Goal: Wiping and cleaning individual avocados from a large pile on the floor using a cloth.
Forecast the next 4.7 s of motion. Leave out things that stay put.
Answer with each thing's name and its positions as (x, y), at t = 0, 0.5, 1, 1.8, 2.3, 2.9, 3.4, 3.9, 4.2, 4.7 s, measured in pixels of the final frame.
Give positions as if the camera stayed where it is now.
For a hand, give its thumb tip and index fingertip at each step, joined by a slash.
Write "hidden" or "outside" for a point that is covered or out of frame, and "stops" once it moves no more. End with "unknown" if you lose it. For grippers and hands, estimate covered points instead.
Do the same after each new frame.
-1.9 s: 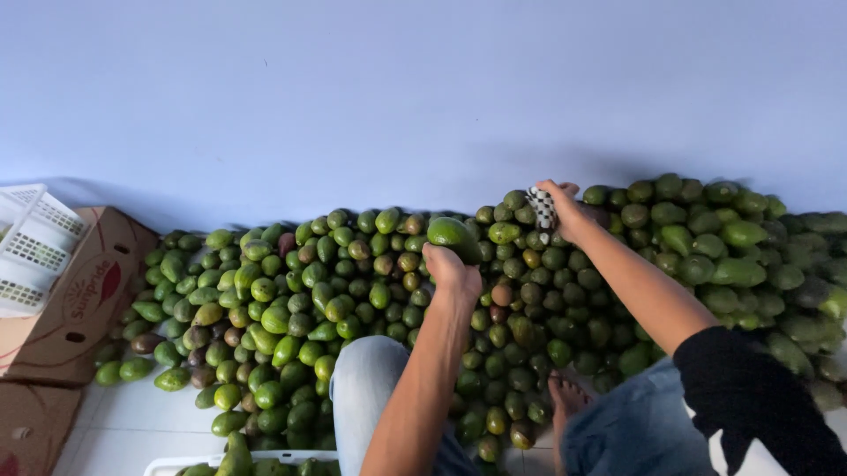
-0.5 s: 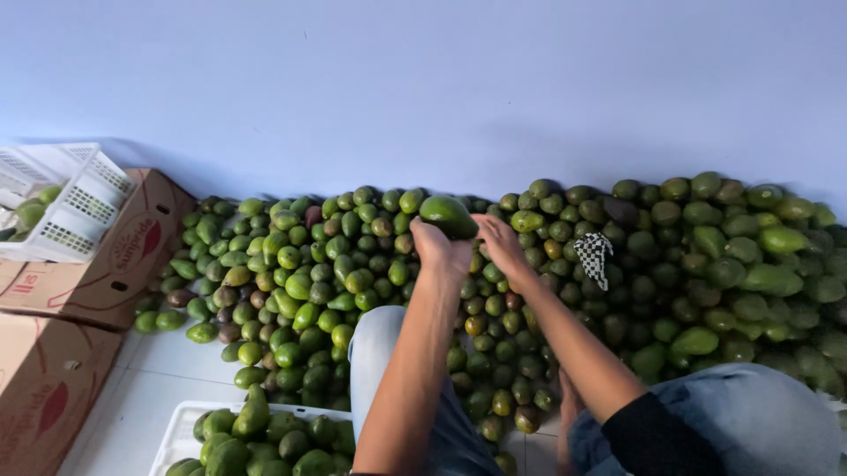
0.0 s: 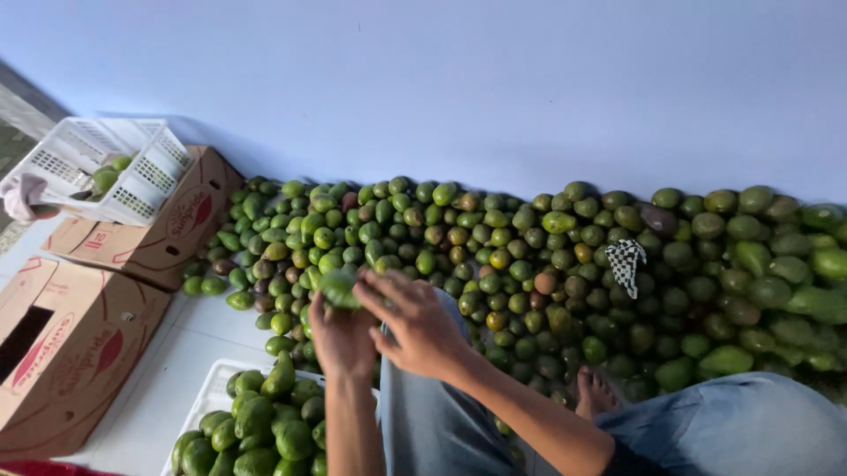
large green avocado: (340, 288) (282, 421) (283, 423) (285, 428) (285, 428) (285, 428) (285, 428) hidden hidden hidden
glossy green avocado: hidden hidden hidden (435, 271) (423, 271) (414, 271) (458, 192) stops
left hand: (317, 293)/(344, 273) (263, 428)/(283, 408) (285, 412)/(294, 406) (365, 198)/(371, 196) (439, 165)/(448, 168) (435, 166)/(447, 164) (424, 164)/(437, 166) (443, 168)/(467, 169) (441, 174)/(459, 176) (444, 172)/(458, 179)
right hand: (375, 327)/(352, 285) (343, 431)/(352, 425) (351, 437)/(354, 436) (452, 248)/(445, 250) (437, 280)/(436, 274) (425, 260)/(424, 241) (462, 201)/(471, 178) (485, 181)/(476, 164) (582, 185)/(586, 179) (605, 248)/(611, 225)

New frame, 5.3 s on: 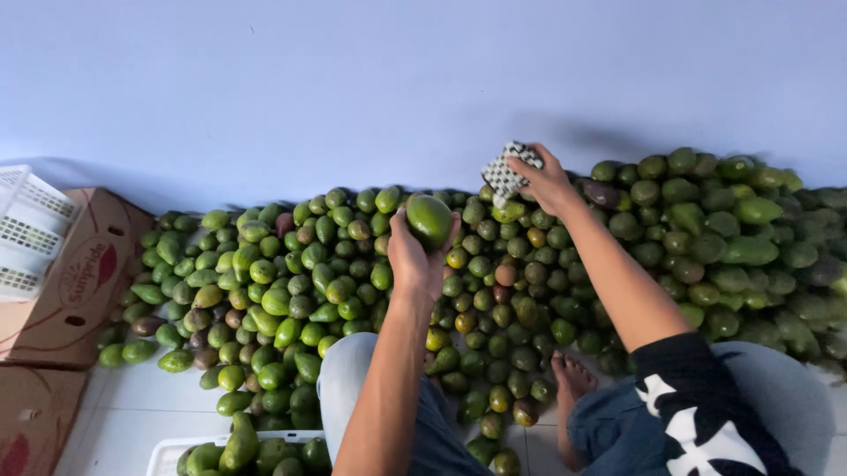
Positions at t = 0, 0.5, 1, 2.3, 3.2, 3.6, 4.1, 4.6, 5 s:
black-and-white checkered cloth: (508, 171) (482, 175) (497, 164) (487, 187) (502, 183) (494, 167) (496, 210) (496, 209) (487, 175)
glossy green avocado: (427, 219) (444, 212) (472, 188) (440, 177) (456, 186) (472, 193) (477, 197) (470, 192) (456, 196)
left hand: (400, 204)/(421, 209) (411, 191)/(430, 177) (438, 170)/(466, 169) (402, 172)/(432, 164) (410, 174)/(444, 172) (440, 172)/(470, 172) (427, 181)/(464, 176) (419, 178)/(456, 174) (418, 178)/(440, 181)
right hand: (504, 156)/(512, 151) (464, 181)/(475, 148) (500, 149)/(492, 151) (469, 185)/(487, 182) (492, 168)/(501, 174) (498, 143)/(496, 155) (506, 165)/(491, 186) (506, 163)/(497, 178) (479, 157)/(484, 158)

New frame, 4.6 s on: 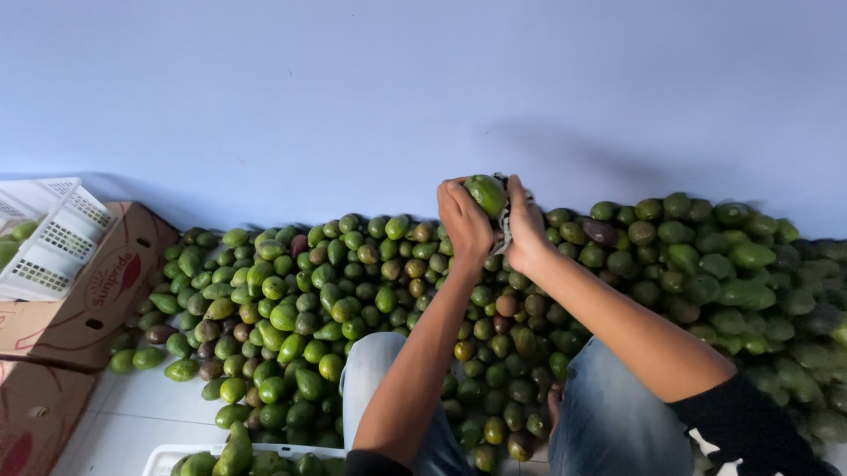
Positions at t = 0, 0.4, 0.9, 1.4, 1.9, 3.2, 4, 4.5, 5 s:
black-and-white checkered cloth: (504, 218) (499, 186) (503, 190) (498, 196) (486, 211) (514, 182) (509, 196) (504, 205) (487, 220)
glossy green avocado: (484, 196) (471, 201) (474, 205) (469, 201) (461, 194) (502, 213) (473, 202) (467, 201) (455, 193)
left hand: (442, 182)/(472, 182) (439, 184)/(457, 190) (446, 192)/(462, 198) (440, 191)/(460, 194) (440, 192)/(455, 193) (472, 196)/(501, 196) (444, 194)/(468, 188) (434, 197)/(460, 190) (429, 193)/(446, 187)
right hand: (515, 178)/(506, 193) (493, 170)/(497, 173) (490, 191)/(498, 183) (486, 195)/(495, 183) (472, 215)/(484, 197) (519, 168)/(516, 178) (502, 192)/(508, 192) (493, 200)/(502, 199) (475, 221)/(485, 214)

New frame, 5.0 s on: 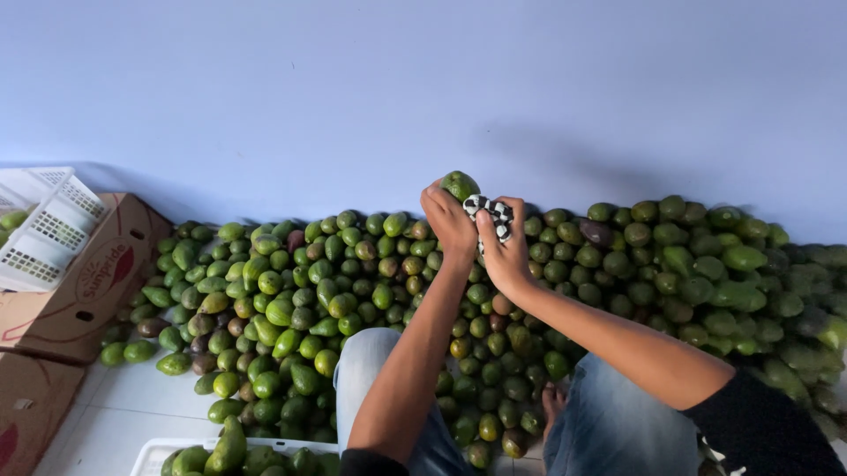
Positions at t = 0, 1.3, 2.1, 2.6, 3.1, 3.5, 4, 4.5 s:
black-and-white checkered cloth: (490, 216) (503, 220) (509, 184) (492, 213) (541, 213) (570, 238) (573, 265) (584, 270)
glossy green avocado: (458, 188) (483, 198) (489, 203) (462, 195) (463, 200) (472, 198) (472, 196) (448, 196)
left hand: (432, 187)/(449, 182) (450, 190)/(470, 185) (458, 192)/(478, 190) (440, 187)/(458, 193) (436, 190)/(453, 200) (447, 180)/(463, 192) (447, 175)/(463, 185) (420, 184)/(439, 182)
right hand: (478, 216)/(488, 209) (512, 182)/(503, 195) (499, 187)/(501, 177) (482, 222)/(486, 199) (542, 224)/(545, 201) (580, 241)/(584, 236) (570, 277)/(581, 256) (475, 205)/(463, 199)

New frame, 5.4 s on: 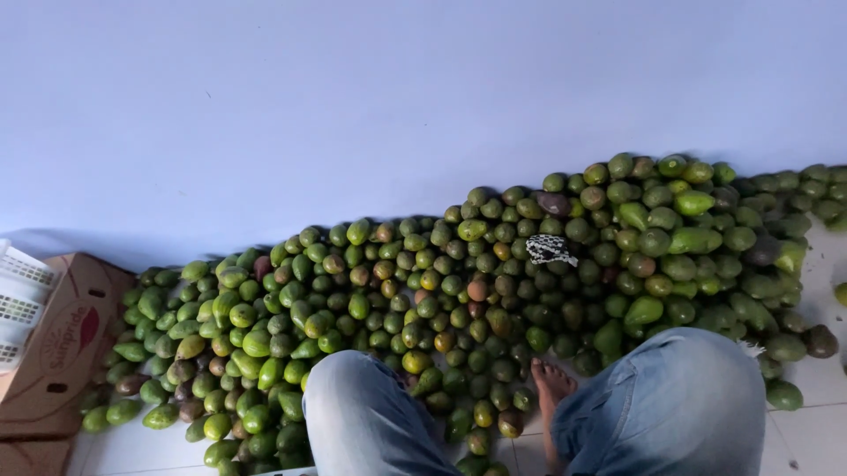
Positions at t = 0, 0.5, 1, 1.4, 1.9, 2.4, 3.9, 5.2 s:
dark green round avocado: (339, 235) (339, 235) (339, 235) (339, 235) (339, 235) (339, 235) (332, 237) (412, 238)

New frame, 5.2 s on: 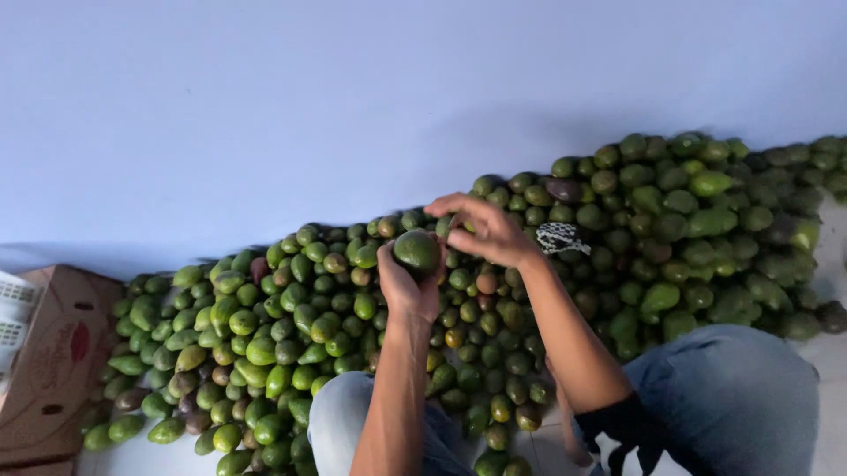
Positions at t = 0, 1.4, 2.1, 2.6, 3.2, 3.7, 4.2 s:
black-and-white checkered cloth: (561, 238) (464, 174) (445, 214) (435, 210) (443, 210) (448, 205) (450, 197)
dark green round avocado: (417, 251) (415, 248) (400, 247) (395, 250) (402, 251) stops
left hand: (387, 235)/(405, 234) (387, 222)/(404, 219) (368, 240)/(401, 218) (359, 247)/(395, 223) (367, 249)/(399, 226) (370, 250)/(399, 226) (374, 250)/(399, 228)
right hand: (450, 228)/(436, 210) (455, 171)/(456, 149) (430, 225)/(425, 203) (449, 201)/(427, 190) (438, 202)/(433, 194) (445, 202)/(442, 190) (444, 201)/(441, 185)

